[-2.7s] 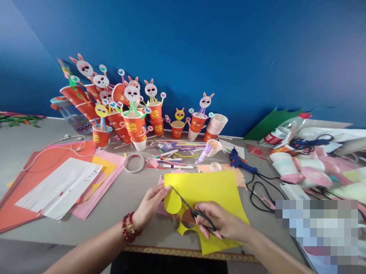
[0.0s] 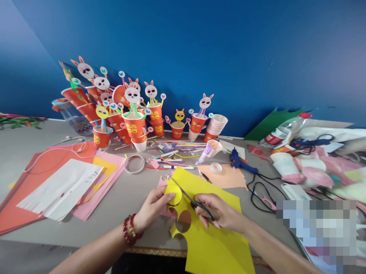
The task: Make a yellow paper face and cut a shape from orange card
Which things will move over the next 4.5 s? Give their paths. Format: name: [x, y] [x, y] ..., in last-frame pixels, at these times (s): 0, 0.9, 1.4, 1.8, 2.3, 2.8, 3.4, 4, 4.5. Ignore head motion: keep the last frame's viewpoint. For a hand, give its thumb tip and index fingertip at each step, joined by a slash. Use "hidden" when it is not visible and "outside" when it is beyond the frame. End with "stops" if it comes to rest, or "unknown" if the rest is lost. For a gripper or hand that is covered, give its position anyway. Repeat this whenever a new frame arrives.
black-handled scissors: [193, 202] [192, 203] [192, 202] [193, 200] [193, 200] [191, 197] [192, 198] [193, 196] [194, 195]
yellow paper sheet with cut-outs: [213, 228] [209, 232] [209, 232] [209, 232] [206, 232] stops
left hand: [175, 194]/[177, 199] [175, 193]/[177, 200] [175, 193]/[177, 199] [174, 193]/[176, 200] [171, 188]/[173, 195] stops
right hand: [192, 207]/[202, 215] [190, 208]/[200, 212] [191, 208]/[201, 212] [193, 206]/[201, 211] [191, 206]/[202, 211] [188, 203]/[197, 206] [190, 202]/[199, 205] [193, 202]/[201, 203] [194, 203]/[203, 202]

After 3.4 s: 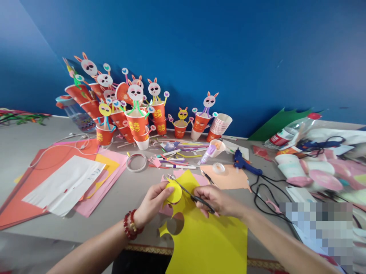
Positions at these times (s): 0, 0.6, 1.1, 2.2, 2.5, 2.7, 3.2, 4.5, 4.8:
black-handled scissors: [194, 198] [196, 197] [196, 195] [197, 195] [197, 195] [198, 195] [198, 196] [208, 189] [214, 185]
yellow paper sheet with cut-outs: [206, 232] [206, 233] [205, 232] [206, 232] [206, 232] [205, 232] [205, 232] [218, 234] [210, 228]
left hand: [174, 187]/[176, 196] [174, 187]/[175, 196] [174, 187]/[175, 196] [174, 186]/[176, 196] [174, 186]/[175, 195] [173, 185]/[174, 194] [172, 185]/[174, 194] [174, 192]/[175, 196] [173, 183]/[176, 186]
right hand: [192, 203]/[202, 205] [195, 203]/[203, 203] [197, 203]/[205, 203] [198, 201]/[207, 202] [199, 201]/[207, 201] [200, 201]/[207, 201] [199, 201]/[206, 201] [202, 199]/[204, 187] [208, 188]/[210, 180]

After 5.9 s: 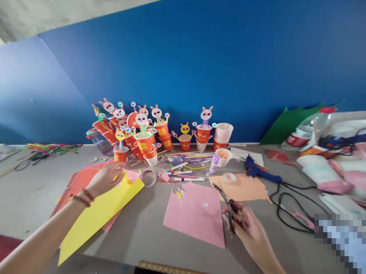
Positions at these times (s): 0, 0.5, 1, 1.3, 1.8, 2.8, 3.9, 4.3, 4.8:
black-handled scissors: [228, 205] [225, 202] [223, 200] [222, 198] [220, 204] [218, 204] [225, 201] [235, 201] [219, 187]
yellow paper sheet with cut-outs: [100, 213] [97, 205] stops
yellow paper circle: [118, 178] [145, 192] [190, 198] [189, 199] [188, 198] [189, 196] [190, 199] stops
dark blue paper piece: [176, 161] [176, 161] [176, 161] [176, 161] [176, 161] [176, 161] [176, 161] [182, 171] [191, 202]
left hand: [126, 175]/[124, 176] [145, 190]/[146, 191] [187, 203]/[193, 190] [186, 204]/[192, 193] [186, 204]/[190, 195] [186, 201]/[194, 197] [177, 155]/[179, 157] [176, 167]/[179, 166] [186, 194]/[190, 195]
right hand: [228, 215]/[228, 206] [226, 211]/[227, 208] [226, 210]/[225, 203] [227, 209]/[230, 204] [224, 211]/[224, 211] [223, 210]/[223, 207] [229, 210]/[227, 203] [235, 207]/[232, 193] [207, 192]/[210, 181]

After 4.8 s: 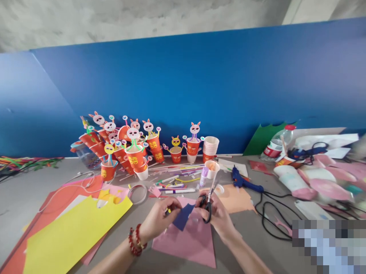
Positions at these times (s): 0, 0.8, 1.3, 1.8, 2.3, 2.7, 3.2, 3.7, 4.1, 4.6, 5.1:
black-handled scissors: [209, 199] [205, 203] [216, 199] [212, 202] [209, 207] [209, 207] [200, 209] [190, 223] stops
dark blue paper piece: [183, 217] [186, 226] [189, 208] [185, 210] [183, 210] [183, 211] [173, 200] stops
left hand: [178, 208]/[181, 209] [183, 214]/[186, 210] [186, 214]/[189, 215] [184, 210]/[184, 214] [184, 211]/[184, 212] [184, 212]/[184, 214] [173, 200]/[177, 204] [174, 201]/[177, 201] [175, 201]/[178, 203] [175, 201]/[179, 196] [174, 200]/[177, 199]
right hand: [197, 205]/[201, 193] [195, 215]/[198, 201] [205, 204]/[209, 194] [199, 206]/[207, 196] [197, 212]/[202, 200] [197, 214]/[202, 201] [197, 214]/[193, 211] [185, 238]/[185, 229] [184, 235]/[186, 230] [183, 236]/[186, 232] [183, 231]/[187, 231]

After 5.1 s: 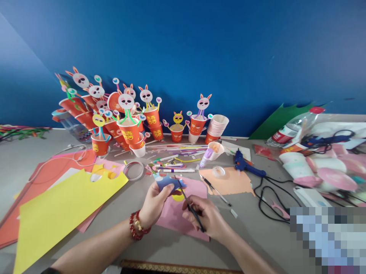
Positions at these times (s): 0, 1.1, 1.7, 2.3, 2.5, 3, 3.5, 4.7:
black-handled scissors: [189, 205] [206, 195] [208, 195] [211, 194] [201, 202] [206, 195] [207, 194] [204, 193]
dark blue paper piece: [170, 183] [170, 182] [179, 191] [174, 190] [180, 197] [179, 193] [182, 193] [181, 199]
left hand: [174, 184]/[177, 182] [176, 181]/[176, 180] [185, 192]/[186, 192] [182, 192]/[184, 194] [189, 203]/[189, 214] [186, 195]/[187, 201] [189, 198]/[187, 207] [191, 204]/[185, 207]
right hand: [181, 213]/[184, 212] [189, 203]/[194, 191] [193, 196]/[198, 186] [195, 199]/[197, 188] [194, 204]/[190, 196] [190, 203]/[194, 189] [192, 202]/[195, 188] [192, 207]/[195, 192]

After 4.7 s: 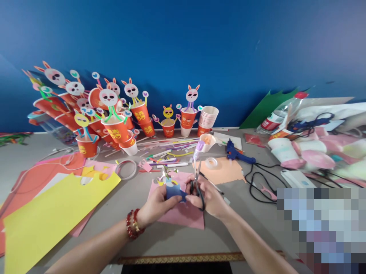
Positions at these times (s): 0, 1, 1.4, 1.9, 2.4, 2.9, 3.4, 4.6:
black-handled scissors: [196, 185] [197, 186] [197, 186] [197, 187] [199, 185] [211, 185] [220, 199] [211, 227]
dark blue paper piece: [174, 193] [174, 191] [174, 191] [174, 191] [176, 189] [183, 183] [186, 192] [176, 186]
left hand: [184, 197]/[179, 201] [184, 196]/[174, 198] [183, 197]/[176, 198] [184, 198]/[176, 198] [179, 191]/[178, 193] [187, 199]/[184, 203] [194, 211]/[193, 209] [182, 197]/[183, 199]
right hand: [185, 200]/[187, 185] [183, 196]/[187, 184] [183, 196]/[187, 184] [183, 198]/[187, 184] [184, 195]/[188, 183] [194, 189]/[200, 179] [200, 199]/[207, 188] [202, 249]/[202, 234]

